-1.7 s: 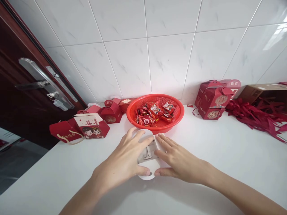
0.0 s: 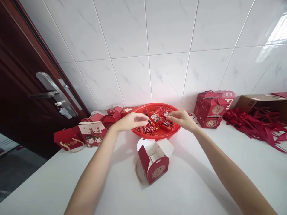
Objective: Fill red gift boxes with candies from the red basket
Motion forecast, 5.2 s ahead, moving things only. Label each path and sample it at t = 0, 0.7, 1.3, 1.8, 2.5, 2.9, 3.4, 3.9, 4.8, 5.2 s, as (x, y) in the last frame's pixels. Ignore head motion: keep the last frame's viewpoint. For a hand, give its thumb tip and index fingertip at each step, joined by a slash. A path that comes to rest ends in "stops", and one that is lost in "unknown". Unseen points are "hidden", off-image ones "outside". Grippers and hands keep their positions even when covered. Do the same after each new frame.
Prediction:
red candy packet with white label: hidden hidden hidden hidden (154, 111) (167, 108) stops
small yellow candy: hidden hidden hidden hidden hidden hidden hidden (154, 111) (157, 109) (160, 109)
left hand: (149, 124)/(150, 121) (155, 124)/(155, 126) (147, 115)/(152, 111) (148, 114)/(152, 112) (152, 112)/(154, 106) (161, 111)/(163, 108) (148, 121)/(145, 118) (156, 112)/(154, 111) (158, 110)/(156, 110) (147, 123)/(150, 123)
right hand: (167, 118)/(167, 121) (163, 116)/(163, 113) (162, 119)/(161, 114) (162, 119)/(160, 114) (162, 116)/(162, 115) (162, 110)/(164, 112) (161, 113)/(163, 114) (162, 110)/(163, 113) stops

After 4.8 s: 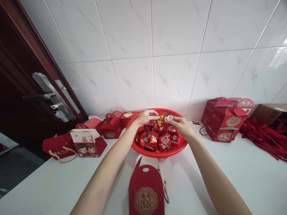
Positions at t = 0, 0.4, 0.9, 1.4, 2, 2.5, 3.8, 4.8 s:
red gift box with gold emblem and rope handle: (147, 188) (147, 188) (147, 188) (147, 188) (147, 188) (147, 188) (147, 188) (142, 211)
red candy packet with white label: (169, 119) (171, 118) (171, 118) (171, 118) (173, 115) (175, 115) (167, 117) (173, 113)
red candy packet with 520 heart: hidden hidden hidden hidden (156, 125) (155, 122) (154, 120) (172, 121)
left hand: (161, 118)/(158, 117) (148, 131)/(151, 131) (153, 136)/(156, 134) (156, 141)/(159, 141) (157, 120)/(159, 122) (156, 117)/(158, 118) (152, 117)/(153, 118) (149, 181)/(149, 182)
right hand: (165, 119)/(164, 121) (167, 117)/(166, 119) (166, 118)/(167, 121) (167, 118)/(166, 120) (169, 115)/(169, 118) (170, 114)/(170, 117) (165, 117)/(163, 118) (172, 113)/(174, 117)

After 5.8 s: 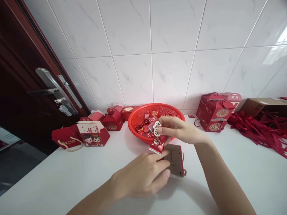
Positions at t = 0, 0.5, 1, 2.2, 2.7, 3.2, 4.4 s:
red gift box with gold emblem and rope handle: (170, 161) (163, 164) (160, 165) (159, 163) stops
red candy packet with white label: (157, 128) (162, 140) (162, 148) hidden hidden hidden hidden
red candy packet with 520 heart: (157, 145) (165, 151) (159, 161) stops
small red and black candy: hidden hidden hidden hidden hidden (151, 114) (159, 121)
left hand: (167, 171)/(166, 176) (158, 155)/(149, 168) (158, 179)/(160, 148) (139, 119)/(145, 121) (152, 122)/(151, 120) (154, 115)/(153, 116) (162, 125)/(160, 126)
right hand: (156, 130)/(161, 132) (164, 140)/(171, 140) (166, 149)/(165, 152) (177, 139)/(173, 135) (178, 137)/(174, 133) (177, 134)/(171, 128) (160, 120)/(165, 123)

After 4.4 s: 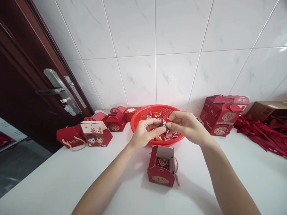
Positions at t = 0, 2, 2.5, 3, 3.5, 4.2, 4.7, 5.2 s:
red gift box with gold emblem and rope handle: (162, 167) (163, 175) (164, 175) (165, 174) (162, 174) stops
small red and black candy: (164, 124) (167, 158) (165, 178) (165, 178) hidden hidden hidden hidden
left hand: (167, 128)/(164, 129) (153, 181)/(156, 158) (157, 190)/(159, 159) (160, 189)/(157, 156) (148, 176)/(149, 167) (162, 179)/(163, 156) (162, 180)/(159, 161) (157, 169)/(158, 163)
right hand: (165, 124)/(169, 126) (168, 152)/(169, 157) (169, 159)/(166, 162) (176, 174)/(163, 150) (179, 173)/(175, 158) (167, 172)/(161, 159) unknown

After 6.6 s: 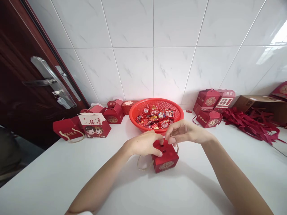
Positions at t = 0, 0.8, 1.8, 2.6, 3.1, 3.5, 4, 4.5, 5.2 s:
red gift box with gold emblem and rope handle: (165, 156) (172, 150) (214, 123) (232, 126) (226, 117) (228, 117) (230, 117) stops
left hand: (162, 154)/(166, 148) (179, 143)/(182, 121) (163, 128)/(164, 128) stops
right hand: (171, 143)/(167, 141) (169, 129)/(171, 136) (227, 106)/(227, 112) (240, 105)/(241, 109) (229, 100)/(228, 103) unknown

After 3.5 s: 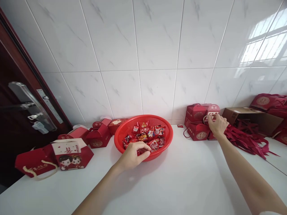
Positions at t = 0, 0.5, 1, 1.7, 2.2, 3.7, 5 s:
red gift box with round top tabs: (99, 135) (99, 135) (99, 135) (99, 135) (99, 135) (157, 183) (157, 188)
left hand: (150, 152)/(151, 153) (149, 152)/(152, 154) (150, 152)/(152, 154) (151, 152)/(153, 153) (99, 130)/(102, 130) (162, 198)/(163, 200) (160, 214)/(148, 173)

